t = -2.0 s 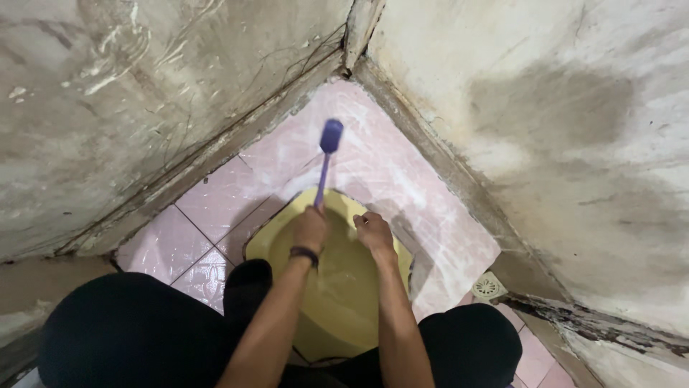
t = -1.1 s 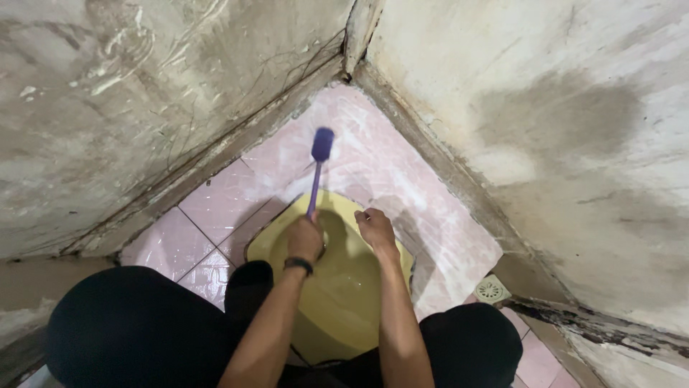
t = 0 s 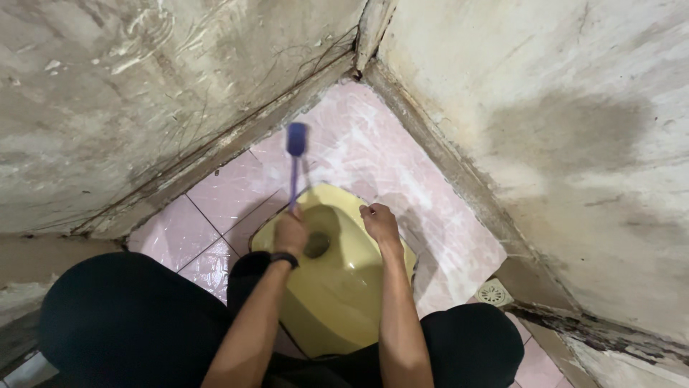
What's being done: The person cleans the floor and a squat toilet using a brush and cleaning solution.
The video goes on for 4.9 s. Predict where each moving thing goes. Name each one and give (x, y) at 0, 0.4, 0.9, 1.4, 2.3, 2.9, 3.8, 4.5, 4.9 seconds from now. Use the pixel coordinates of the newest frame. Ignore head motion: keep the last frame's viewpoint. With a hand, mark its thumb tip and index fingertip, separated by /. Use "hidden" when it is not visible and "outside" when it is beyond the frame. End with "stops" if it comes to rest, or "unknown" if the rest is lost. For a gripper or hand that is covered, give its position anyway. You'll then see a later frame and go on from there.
purple long-handled scrub brush: (295, 165) (284, 169) (273, 184) (279, 179) (302, 216) (276, 208) (344, 209) (304, 180) (309, 180)
left hand: (301, 205)/(303, 223) (287, 209)/(291, 228) (280, 230)/(278, 243) (288, 220)/(293, 236) (300, 262)/(296, 274) (284, 252)/(283, 267) (335, 247)/(329, 262) (306, 219)/(305, 236) (308, 223)/(303, 238)
right hand: (362, 207)/(365, 215) (362, 208)/(365, 217) (342, 212)/(344, 223) (352, 217)/(353, 228) (377, 224)/(375, 234) (376, 227)/(374, 237) (387, 232)/(385, 243) (401, 237)/(398, 248) (407, 243)/(403, 249)

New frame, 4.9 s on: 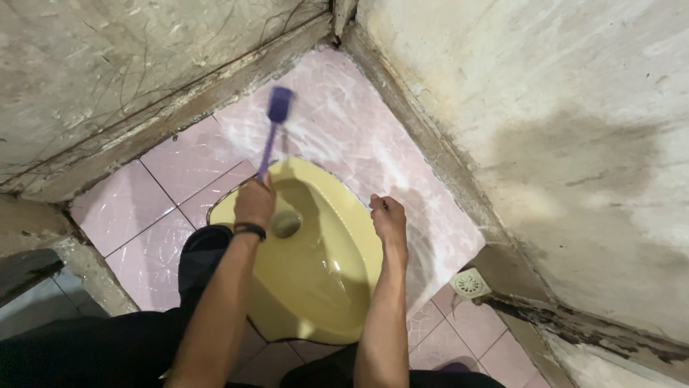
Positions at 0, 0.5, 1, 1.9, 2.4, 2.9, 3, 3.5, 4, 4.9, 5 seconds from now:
purple long-handled scrub brush: (272, 130) (300, 140) (281, 141) (307, 124) (325, 118) (328, 111) (345, 132) (335, 119) (351, 119) (360, 128) (385, 163)
left hand: (270, 176)/(266, 194) (297, 191)/(291, 206) (281, 191)/(280, 208) (299, 163)/(291, 180) (317, 163)/(308, 180) (319, 151)/(314, 172) (336, 165)/(328, 184) (326, 155)/(320, 175) (342, 152)/(333, 171) (350, 159)/(341, 177) (367, 194)/(355, 212)
right hand: (374, 199)/(370, 206) (377, 198)/(374, 209) (382, 201)/(379, 212) (386, 203)/(383, 214) (390, 205)/(385, 216) (390, 204)/(387, 214) (391, 204)/(388, 214) (392, 204)/(388, 212) (394, 204)/(390, 214) (404, 210)/(401, 218) (406, 210)/(402, 219)

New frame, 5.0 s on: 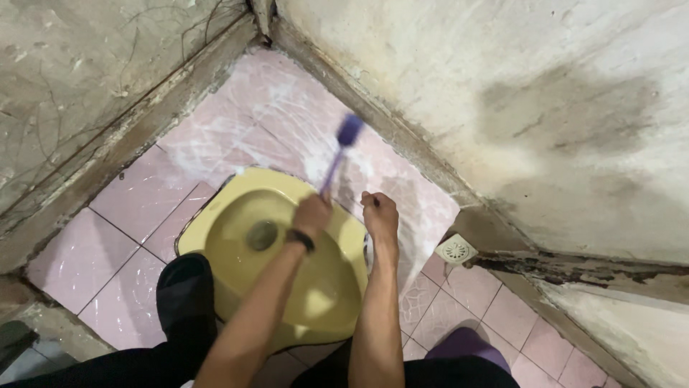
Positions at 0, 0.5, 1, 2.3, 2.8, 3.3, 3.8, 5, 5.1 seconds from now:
purple long-handled scrub brush: (338, 155) (366, 179) (390, 206) (363, 195) (383, 219) (373, 219) (335, 203) (317, 203) (328, 214)
left hand: (328, 188)/(321, 208) (344, 208)/(336, 225) (363, 232)/(349, 245) (344, 237)/(332, 250) (352, 257)/(340, 264) (343, 259)/(328, 267) (308, 248)/(297, 260) (299, 254)/(286, 263) (301, 259)/(286, 267)
right hand: (365, 194)/(364, 203) (396, 214)/(392, 224) (425, 243)/(418, 250) (440, 244)/(431, 252) (424, 241)/(416, 249) (400, 235)/(394, 245) (406, 230)/(397, 241) (391, 220)/(380, 231) (392, 220)/(382, 232)

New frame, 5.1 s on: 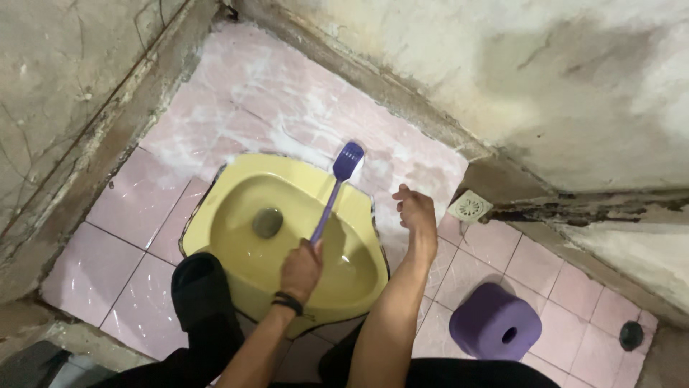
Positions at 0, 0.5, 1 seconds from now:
purple long-handled scrub brush: (336, 189) (358, 197) (365, 197)
left hand: (316, 239)/(304, 249) (335, 247)/(320, 255) (340, 243)/(326, 252)

